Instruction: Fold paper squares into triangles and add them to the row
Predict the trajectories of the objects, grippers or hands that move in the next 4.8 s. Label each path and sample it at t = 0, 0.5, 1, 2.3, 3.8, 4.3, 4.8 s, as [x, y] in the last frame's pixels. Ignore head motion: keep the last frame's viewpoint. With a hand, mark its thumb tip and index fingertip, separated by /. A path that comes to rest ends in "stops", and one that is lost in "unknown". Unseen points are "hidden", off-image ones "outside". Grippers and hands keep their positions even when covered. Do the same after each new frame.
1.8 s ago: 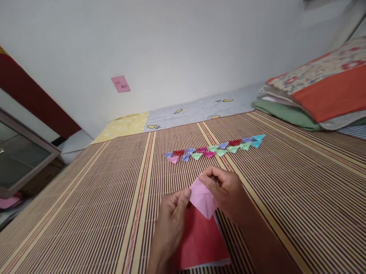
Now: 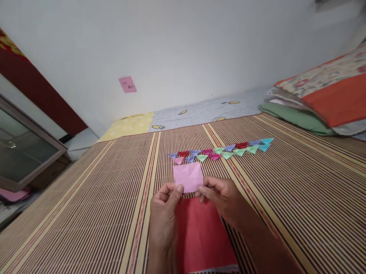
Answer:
pink folded paper: [188, 177] [202, 178] [200, 186] [184, 192] [191, 188] [193, 190] [192, 191]
left hand: [185, 185]/[181, 191] [198, 187]/[193, 189] [199, 193]/[197, 193] [182, 186]/[183, 188] [192, 185]/[194, 186] [195, 186]/[198, 191] [196, 187]/[201, 190]
right hand: [199, 186]/[198, 195] [199, 183]/[195, 181] [199, 192]/[204, 196] [191, 193]/[185, 196] [198, 184]/[200, 186] [199, 183]/[201, 189] [199, 184]/[198, 189]

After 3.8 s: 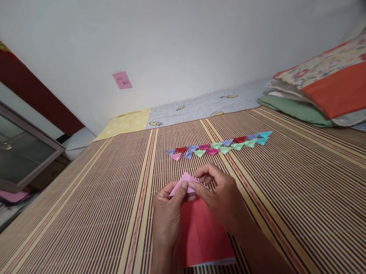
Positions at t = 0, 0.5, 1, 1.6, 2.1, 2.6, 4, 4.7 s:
pink folded paper: [187, 184] [189, 187] [188, 188] [188, 187] [188, 187] [189, 188] [192, 192] [192, 192]
left hand: [188, 181]/[191, 183] [191, 182]/[195, 187] [191, 183]/[197, 186] [193, 185]/[196, 190] [193, 184]/[196, 192] [195, 186]/[199, 189] [195, 187]/[200, 189] [197, 187]/[200, 192]
right hand: [194, 181]/[196, 182] [195, 179]/[197, 185] [195, 181]/[194, 186] [193, 179]/[190, 181] [196, 179]/[193, 181] [197, 181]/[197, 185] [196, 183]/[197, 188] [195, 183]/[196, 191]

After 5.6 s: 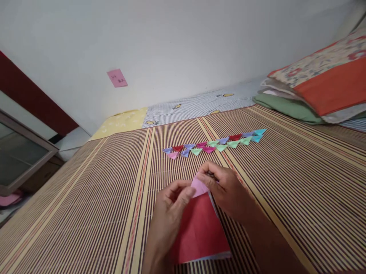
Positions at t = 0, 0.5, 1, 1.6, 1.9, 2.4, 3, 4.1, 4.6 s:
pink folded paper: [198, 187] [185, 182] [181, 180] [184, 182] [185, 182] [185, 185] [192, 186] [180, 180] [195, 184]
left hand: [196, 187]/[199, 197] [187, 185]/[184, 189] [185, 180]/[182, 187] [188, 181]/[185, 190] [188, 183]/[187, 189] [189, 182]/[189, 188] [191, 185]/[193, 189] [183, 178]/[180, 179] [194, 182]/[194, 193]
right hand: [198, 174]/[200, 183] [184, 185]/[189, 185] [190, 177]/[189, 173] [195, 176]/[198, 177] [194, 177]/[196, 176] [194, 177]/[201, 190] [194, 192]/[205, 194] [184, 203]/[195, 206] [193, 174]/[201, 181]

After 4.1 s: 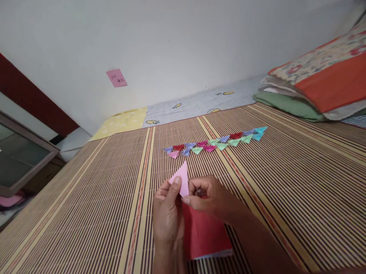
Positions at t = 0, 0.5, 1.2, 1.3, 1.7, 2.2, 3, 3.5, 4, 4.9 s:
pink folded paper: [181, 179] [196, 183] [201, 185] [200, 185] [189, 184] [191, 186] [187, 189] [184, 188] stops
left hand: [184, 177]/[181, 178] [195, 181]/[195, 192] [195, 179]/[198, 194] [193, 179]/[194, 192] [187, 178]/[187, 185] [190, 179]/[187, 181] [182, 178]/[184, 176] [184, 178]/[180, 171] [177, 175]/[181, 167] [177, 177]/[182, 177]
right hand: [186, 202]/[197, 205] [194, 173]/[202, 179] [195, 179]/[201, 181] [194, 178]/[200, 182] [201, 170]/[201, 175] [194, 183]/[198, 183] [193, 181]/[178, 181] [191, 183]/[180, 186] [181, 179]/[184, 188] [182, 186]/[186, 196]

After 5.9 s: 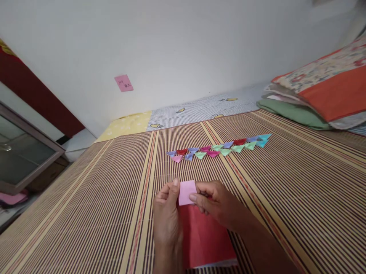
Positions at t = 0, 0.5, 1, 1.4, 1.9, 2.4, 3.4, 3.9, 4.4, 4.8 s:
pink folded paper: [188, 193] [190, 195] [191, 189] [191, 191] [191, 186] [190, 186] [202, 188] [208, 194] [209, 191] [210, 201]
left hand: [182, 180]/[181, 191] [184, 181]/[182, 194] [188, 182]/[189, 188] [188, 182]/[183, 185] [184, 181]/[179, 179] [186, 181]/[183, 186] [208, 189]/[211, 196] [199, 187]/[200, 202] [205, 189]/[207, 199] [203, 195]/[210, 195]
right hand: [190, 197]/[199, 209] [189, 202]/[194, 210] [190, 192]/[191, 201] [191, 186]/[194, 194] [193, 181]/[192, 187] [192, 181]/[194, 189] [202, 174]/[204, 182] [203, 178]/[206, 187] [206, 176]/[210, 182] [203, 184]/[208, 191]

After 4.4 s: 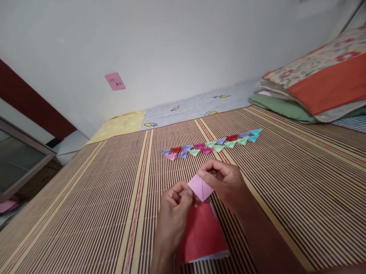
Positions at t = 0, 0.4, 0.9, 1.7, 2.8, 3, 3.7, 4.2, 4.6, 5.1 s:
pink folded paper: [201, 187] [202, 197] [182, 182] [183, 183] [178, 189] [179, 194] [174, 194] [174, 194] [175, 191] [181, 191]
left hand: [196, 185]/[199, 195] [194, 192]/[202, 191] [178, 178]/[177, 180] [174, 178]/[178, 178] [175, 178]/[175, 181] [178, 179]/[178, 183] [176, 180]/[179, 181] [175, 181]/[175, 182] [177, 180]/[179, 181] [179, 180]/[184, 185]
right hand: [198, 172]/[201, 179] [195, 181]/[200, 188] [188, 182]/[196, 186] [183, 184]/[188, 189] [190, 188]/[183, 180] [187, 196]/[176, 190] [179, 193]/[176, 200] [175, 199]/[170, 199] [178, 190]/[174, 196] [184, 184]/[185, 193]

